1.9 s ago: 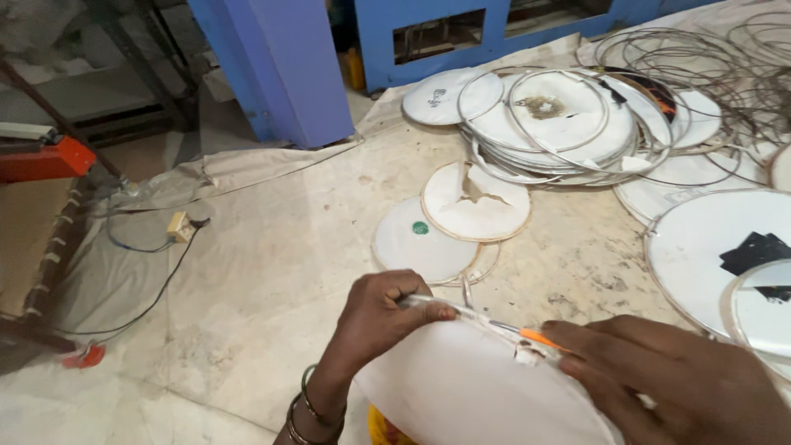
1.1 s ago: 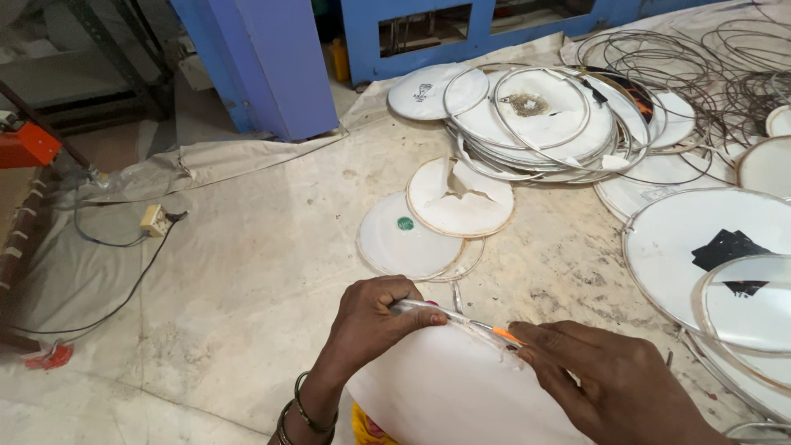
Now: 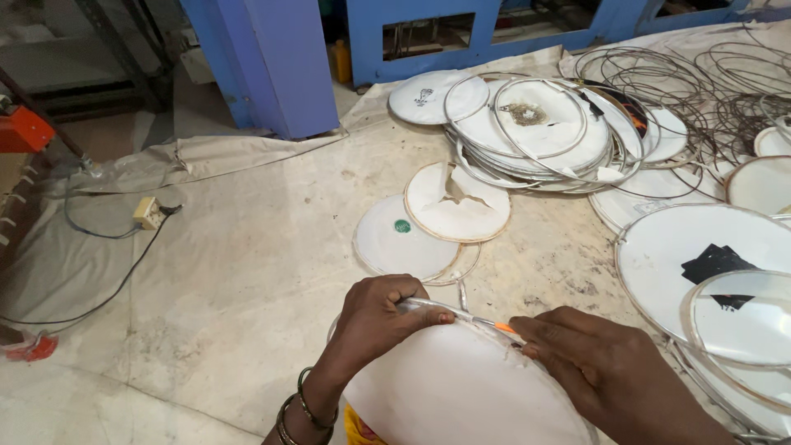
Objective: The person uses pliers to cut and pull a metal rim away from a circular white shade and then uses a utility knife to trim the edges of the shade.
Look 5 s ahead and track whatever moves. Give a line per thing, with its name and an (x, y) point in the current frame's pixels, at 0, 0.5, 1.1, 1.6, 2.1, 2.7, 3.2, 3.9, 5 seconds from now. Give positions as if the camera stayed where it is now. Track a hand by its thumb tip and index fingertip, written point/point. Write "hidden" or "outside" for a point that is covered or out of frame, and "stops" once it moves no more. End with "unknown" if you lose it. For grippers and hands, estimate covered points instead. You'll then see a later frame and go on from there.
round white shade with metal rim: (460, 393) (445, 389) (438, 381) (440, 380) (452, 396) (452, 385) (461, 386) (445, 388) (442, 389)
orange and green screwdriver: (518, 333) (507, 327) (486, 316) (498, 308) (507, 330) (480, 342) (476, 327) (518, 312) (496, 305)
left hand: (450, 317)/(423, 319) (452, 305)/(427, 303) (450, 295)/(429, 297) (446, 301)/(425, 297) (440, 330)/(420, 315) (432, 335)/(408, 322) (437, 335)/(419, 318) (431, 313)/(409, 309) (441, 316)/(419, 311)
right hand: (532, 355)/(517, 326) (502, 336)/(499, 311) (486, 337)/(487, 314) (517, 344)/(493, 306) (500, 338)/(474, 322) (486, 341)/(462, 343) (475, 321)/(463, 335) (532, 328)/(519, 302) (521, 324)/(498, 302)

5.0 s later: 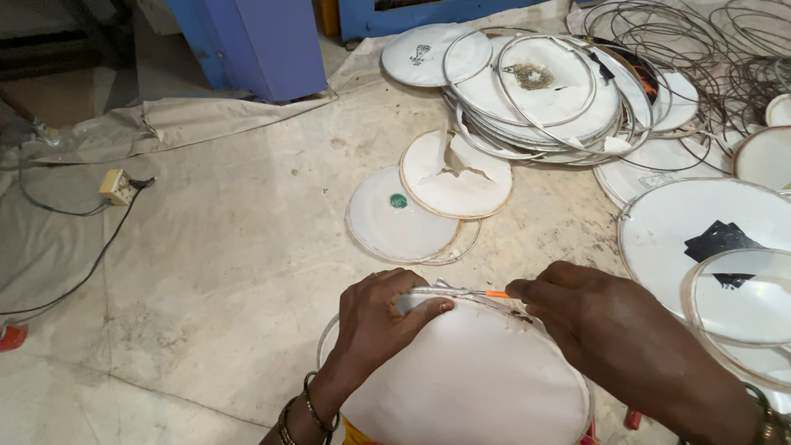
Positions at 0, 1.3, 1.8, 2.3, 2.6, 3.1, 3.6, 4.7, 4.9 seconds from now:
round white shade with metal rim: (452, 383) (439, 375) (510, 436) (512, 361) (465, 361) (463, 372) (466, 370) (495, 353) (497, 354)
orange and green screwdriver: (512, 295) (486, 305) (605, 326) (552, 337) (479, 357) (518, 332) (501, 339) (539, 337) (540, 336)
left hand: (451, 306)/(425, 300) (437, 287)/(418, 282) (464, 390)/(427, 362) (474, 245)/(469, 222) (446, 209)/(484, 228) (443, 222)/(477, 251) (451, 230)/(480, 252) (495, 215)/(516, 246) (500, 216)/(518, 247)
right hand: (541, 317)/(513, 292) (502, 342)/(483, 305) (635, 363)/(608, 318) (561, 370)/(536, 333) (497, 376)/(472, 345) (518, 355)/(517, 314) (498, 358)/(503, 313) (562, 397)/(544, 372) (562, 406)/(550, 380)

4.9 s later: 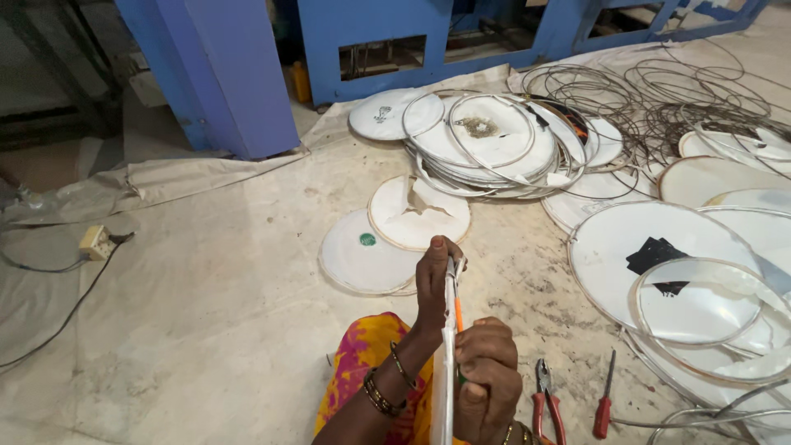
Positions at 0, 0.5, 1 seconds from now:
round white shade with metal rim: (445, 365) (449, 370) (455, 381)
orange and green screwdriver: (460, 330) (492, 320) hidden
left hand: (435, 240)/(457, 267) (442, 243)/(463, 269) (453, 246)/(472, 270)
right hand: (479, 385)/(473, 368) (570, 378)/(516, 377) (494, 278)/(470, 314)

